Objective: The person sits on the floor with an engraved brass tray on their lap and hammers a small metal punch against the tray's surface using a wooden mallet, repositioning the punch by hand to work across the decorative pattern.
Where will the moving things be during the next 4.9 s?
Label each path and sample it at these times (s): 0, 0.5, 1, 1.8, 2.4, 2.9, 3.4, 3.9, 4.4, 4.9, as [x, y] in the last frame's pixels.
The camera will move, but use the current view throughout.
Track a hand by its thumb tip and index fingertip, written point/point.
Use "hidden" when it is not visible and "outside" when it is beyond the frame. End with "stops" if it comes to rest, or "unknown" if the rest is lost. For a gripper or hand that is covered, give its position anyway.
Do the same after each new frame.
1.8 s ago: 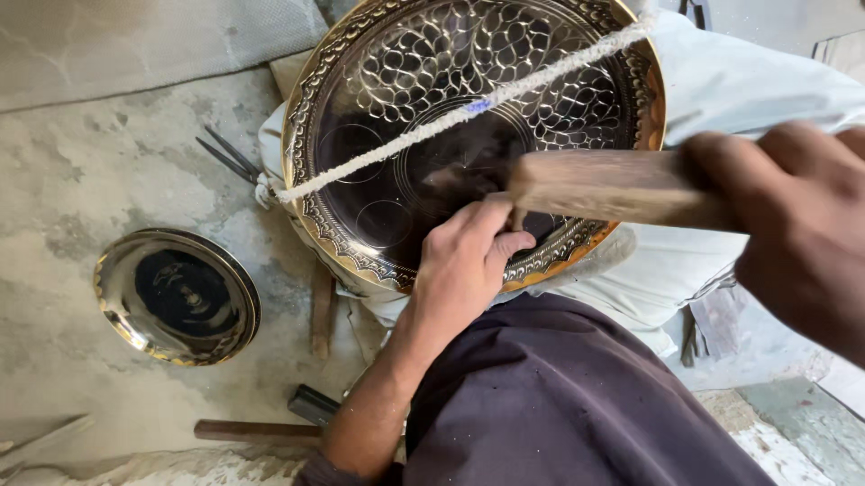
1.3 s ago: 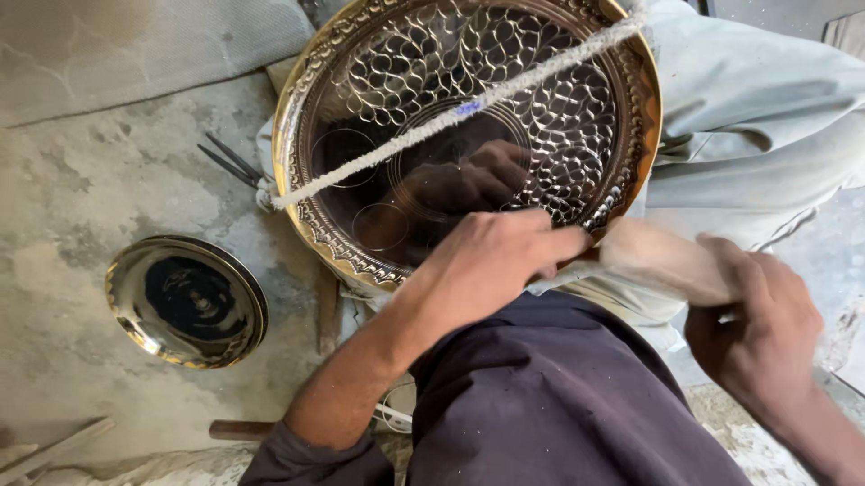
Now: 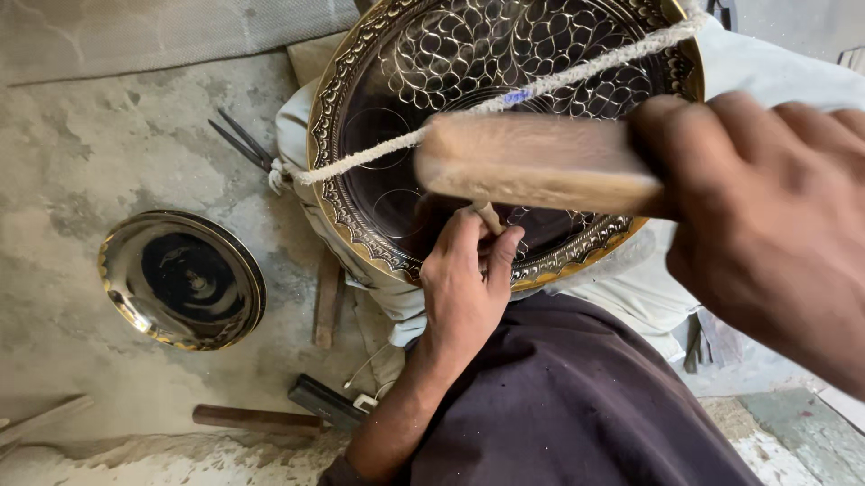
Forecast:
large engraved brass tray: [507, 121] [507, 121] [507, 121] [500, 135] [563, 137] [559, 132] [541, 128] stops
flat wooden mallet: [615, 165] [683, 189] [713, 232] [632, 316] [632, 316] [632, 316] [632, 316] [681, 277] [728, 241] outside
small metal punch: [489, 219] [535, 218] [451, 255] [324, 311] [370, 102] outside outside [357, 276] [451, 218] [623, 63]
left hand: [520, 232]/[497, 229] [546, 238]/[535, 203] [520, 229]/[505, 203] [356, 306]/[331, 298] [214, 50]/[200, 27] outside outside [383, 273]/[374, 261] [497, 230]/[473, 201] [667, 80]/[637, 67]
right hand: [689, 201]/[641, 133] [741, 204]/[712, 149] [740, 257]/[747, 193] [666, 57]/[685, 16] [734, 51]/[705, 72] [721, 79]/[689, 93] [684, 120]/[675, 106] [580, 280]/[615, 236] [688, 314]/[769, 241] outside

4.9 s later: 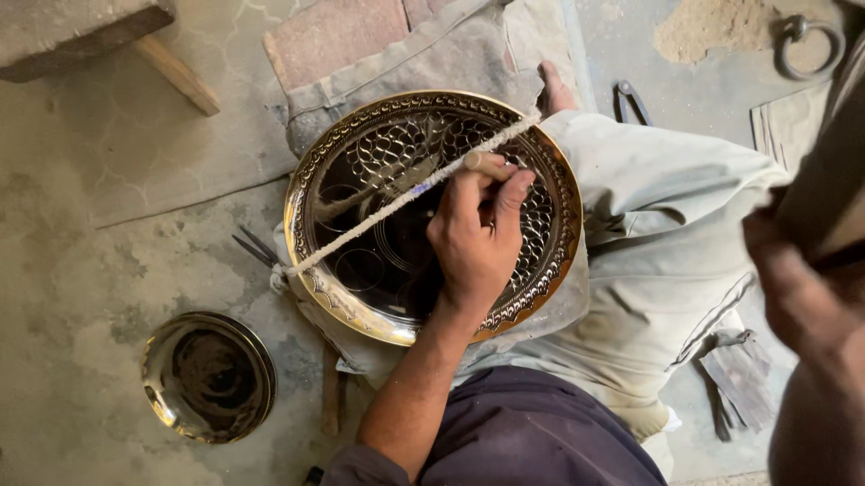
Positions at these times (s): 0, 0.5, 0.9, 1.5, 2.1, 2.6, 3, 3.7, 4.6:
flat wooden mallet: [827, 182] [679, 91] [760, 168] [708, 263] [723, 256] [723, 259] [723, 263] [583, 239] [512, 224]
small metal punch: [492, 167] [505, 171] [550, 191] [608, 218] [347, 330] [351, 332] [440, 279] [460, 274] [452, 283]
left hand: [525, 174]/[505, 168] [537, 179]/[516, 167] [553, 192]/[555, 152] [562, 213]/[591, 199] [381, 323]/[367, 319] [386, 327]/[367, 315] [462, 292]/[446, 261] [479, 291]/[459, 270] [481, 297]/[459, 287]
right hand: [742, 254]/[785, 201] [804, 133]/[745, 43] [819, 205]/[817, 149] [719, 296]/[748, 269] [677, 279]/[704, 266] [672, 275]/[707, 266] [676, 282]/[702, 271] [643, 246]/[608, 199] [584, 237]/[549, 179]

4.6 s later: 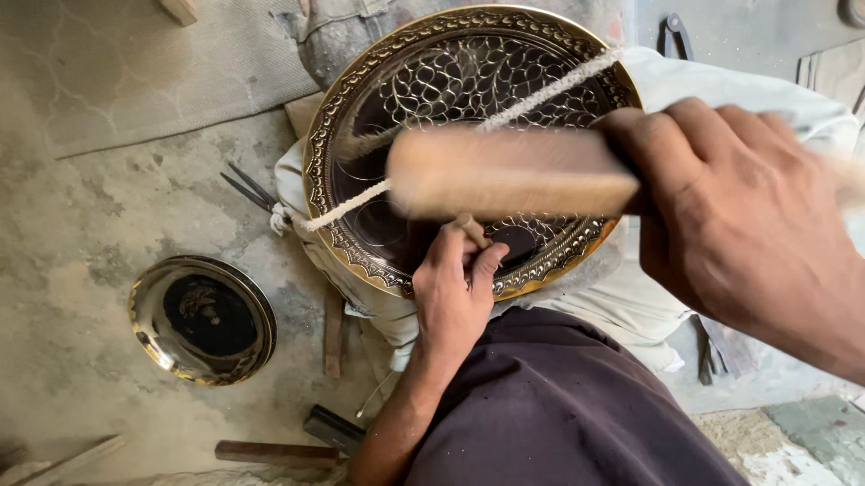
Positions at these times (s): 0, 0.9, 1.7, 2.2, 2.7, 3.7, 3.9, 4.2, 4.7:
large engraved brass tray: [470, 142] [470, 142] [470, 142] [470, 142] [480, 156] stops
flat wooden mallet: [595, 173] [662, 298] [573, 207] [789, 154] [777, 220] [738, 113] [575, 194] [511, 234] [521, 222]
small metal punch: [474, 232] [559, 268] [470, 251] [316, 310] [317, 248] [440, 252] [441, 251] [454, 278] [454, 263]
left hand: [506, 248]/[481, 236] [518, 270]/[560, 259] [498, 252]/[473, 246] [361, 297]/[331, 294] [348, 257]/[329, 241] [473, 242]/[451, 245] [475, 248]/[453, 253] [472, 261]/[459, 264] [480, 249]/[457, 244]
right hand: [645, 189]/[615, 121] [680, 313]/[683, 270] [633, 217]/[592, 143] [725, 235]/[768, 191] [717, 253]/[750, 246] [708, 219]/[733, 148] [689, 197]/[625, 118] [570, 217]/[475, 159] [582, 220]/[503, 149]

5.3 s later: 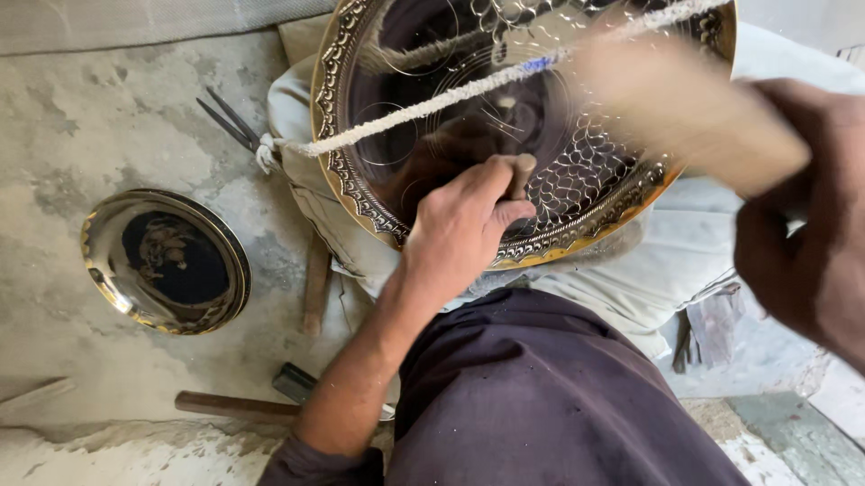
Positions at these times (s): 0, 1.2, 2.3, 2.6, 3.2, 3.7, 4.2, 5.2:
flat wooden mallet: [716, 124] [660, 296] [779, 233] [684, 212] [592, 170] [615, 180] [589, 180] [773, 248]
small metal punch: [520, 177] [597, 250] [582, 209] [562, 195] [477, 209] [471, 227] [467, 241] [599, 222]
left hand: [536, 206]/[521, 170] [557, 243]/[581, 233] [543, 216]/[568, 202] [534, 211]/[552, 190] [495, 208]/[474, 203] [486, 214]/[472, 208] [487, 218]/[471, 216] [555, 215]/[580, 212]
right hand: [765, 184]/[748, 99] [666, 338]/[697, 297] [709, 261]/[767, 220] [738, 266]/[741, 205] [677, 179]/[626, 96] [724, 190]/[688, 75] [671, 184]/[615, 81] [703, 287]/[768, 247]

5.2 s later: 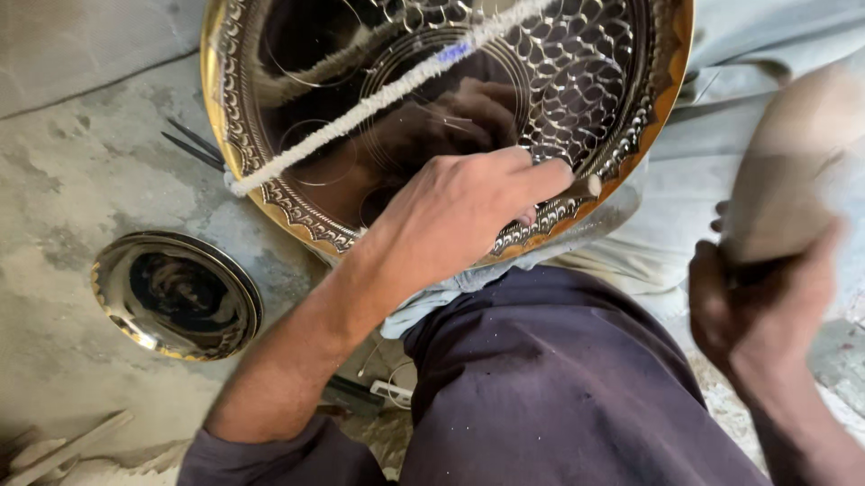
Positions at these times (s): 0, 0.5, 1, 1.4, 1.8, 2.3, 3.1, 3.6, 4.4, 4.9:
flat wooden mallet: [784, 182] [752, 225] [718, 202] [698, 184] [658, 194] [645, 120] [563, 114] [789, 84] [673, 153] [540, 153]
small metal punch: [578, 189] [560, 169] [577, 193] [548, 170] [531, 179] [409, 213] [451, 166] [481, 134] [533, 156] hidden
left hand: [529, 190]/[556, 182] [531, 193]/[542, 160] [525, 192]/[561, 176] [509, 192]/[525, 170] [499, 187]/[519, 170] [452, 200]/[425, 204] [464, 193]/[457, 177] [503, 159]/[492, 114] [495, 172]/[534, 143] [450, 190]/[432, 177]
right hand: [709, 238]/[779, 181] [707, 264]/[763, 234] [689, 248]/[754, 209] [715, 232]/[749, 157] [717, 236]/[740, 173] [729, 147]/[727, 46] [691, 117]/[610, 17] [761, 175]/[803, 81] [727, 164]/[725, 116] [674, 153]/[602, 50]

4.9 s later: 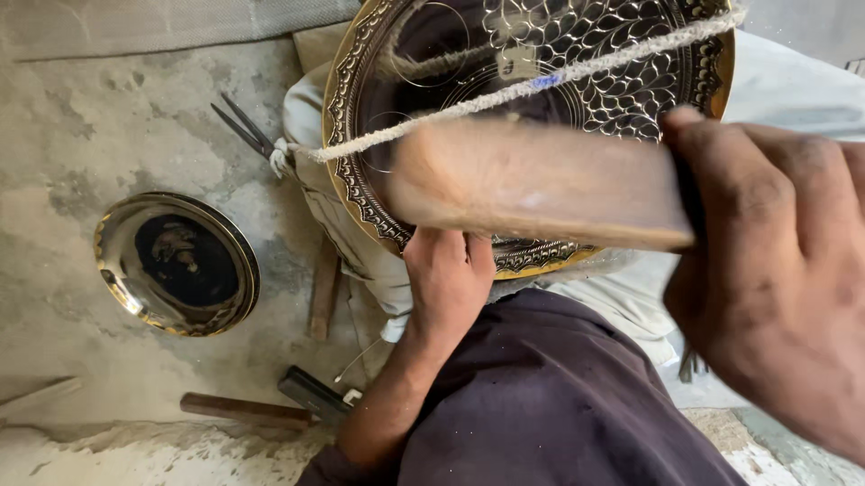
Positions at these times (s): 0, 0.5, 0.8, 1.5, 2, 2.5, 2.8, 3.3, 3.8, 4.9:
flat wooden mallet: [595, 185] [575, 195] [621, 235] [769, 265] [670, 231] [655, 171] [638, 161] [689, 202] [724, 245] [685, 222]
small metal punch: hidden hidden hidden [585, 224] [559, 189] [482, 197] [459, 204] [391, 219] [358, 265] [566, 146]
left hand: [491, 208]/[477, 194] [488, 229]/[475, 234] [487, 213]/[463, 185] [539, 212]/[575, 209] [513, 205]/[551, 194] [502, 203]/[484, 187] [488, 203]/[461, 200] [430, 223]/[406, 217] [381, 265]/[363, 249] [550, 179]/[568, 137]
right hand: [706, 205]/[668, 111] [647, 208]/[600, 105] [726, 270]/[683, 176] [676, 298]/[749, 268] [692, 257]/[696, 210] [715, 186]/[682, 106] [620, 147]/[597, 55] [726, 232]/[737, 157] [687, 249]/[712, 230] [642, 259]/[676, 234]

